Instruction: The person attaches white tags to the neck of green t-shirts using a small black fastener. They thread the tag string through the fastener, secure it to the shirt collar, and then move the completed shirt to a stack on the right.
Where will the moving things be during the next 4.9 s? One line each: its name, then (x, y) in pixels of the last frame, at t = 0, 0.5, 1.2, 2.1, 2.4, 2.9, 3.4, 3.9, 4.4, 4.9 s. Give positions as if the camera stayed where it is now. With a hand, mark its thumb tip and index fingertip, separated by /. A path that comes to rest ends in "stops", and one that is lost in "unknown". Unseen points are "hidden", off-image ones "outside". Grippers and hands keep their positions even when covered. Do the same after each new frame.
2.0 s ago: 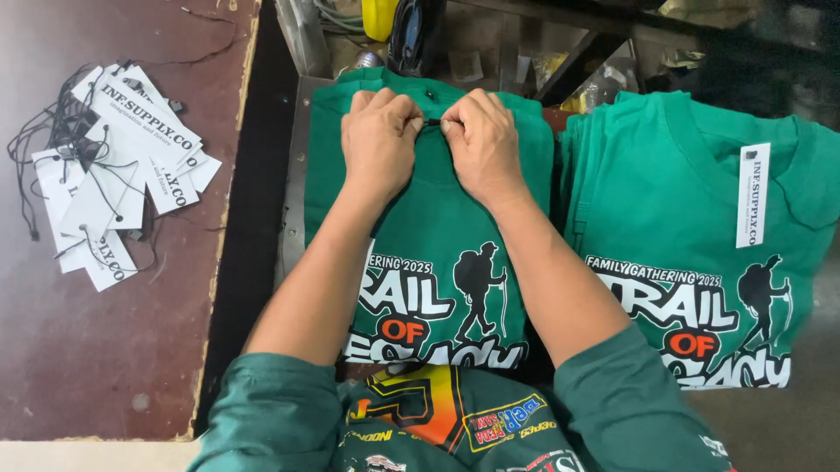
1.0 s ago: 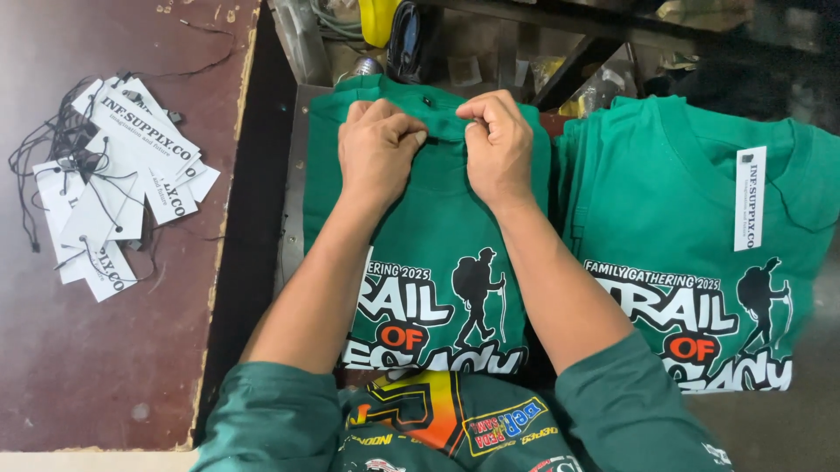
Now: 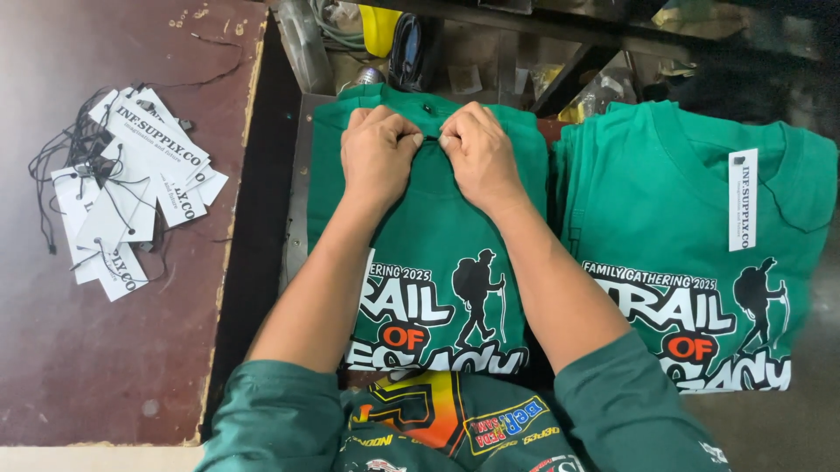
white hang tag with black string and fastener: (369, 265) (365, 268) (367, 267) (371, 262) (372, 266) (378, 265) (365, 267) (362, 275) (354, 275) (354, 274)

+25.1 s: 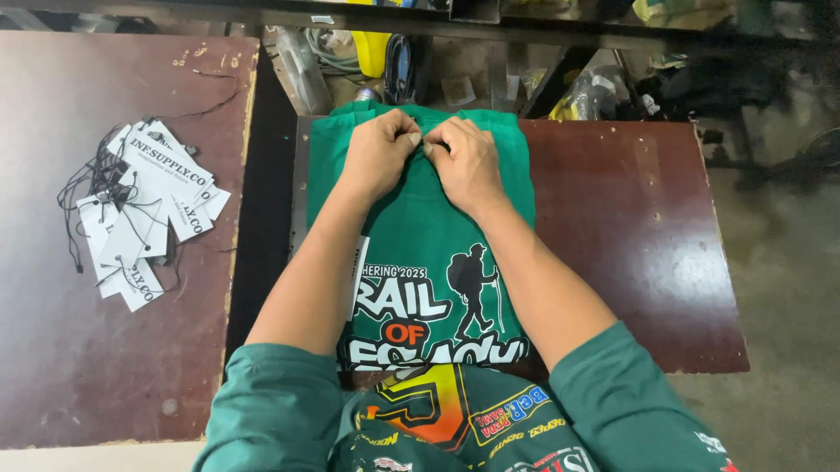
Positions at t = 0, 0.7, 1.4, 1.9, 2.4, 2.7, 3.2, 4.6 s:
white hang tag with black string and fastener: (360, 271) (358, 275) (360, 272) (361, 267) (371, 269) (380, 271) (371, 282) (371, 279)
left hand: (416, 136)/(417, 136) (406, 139)/(411, 126) (416, 144)/(420, 138) (414, 133)/(416, 132) (327, 64)/(346, 59) (321, 99)/(348, 92) (324, 62)/(336, 59) (408, 141)/(405, 139)
right hand: (426, 147)/(429, 146) (426, 146)/(431, 148) (427, 143)/(432, 147) (425, 147)/(431, 146) (428, 145)/(429, 151) (437, 145)/(430, 133) (392, 262)/(384, 260) (426, 143)/(426, 146)

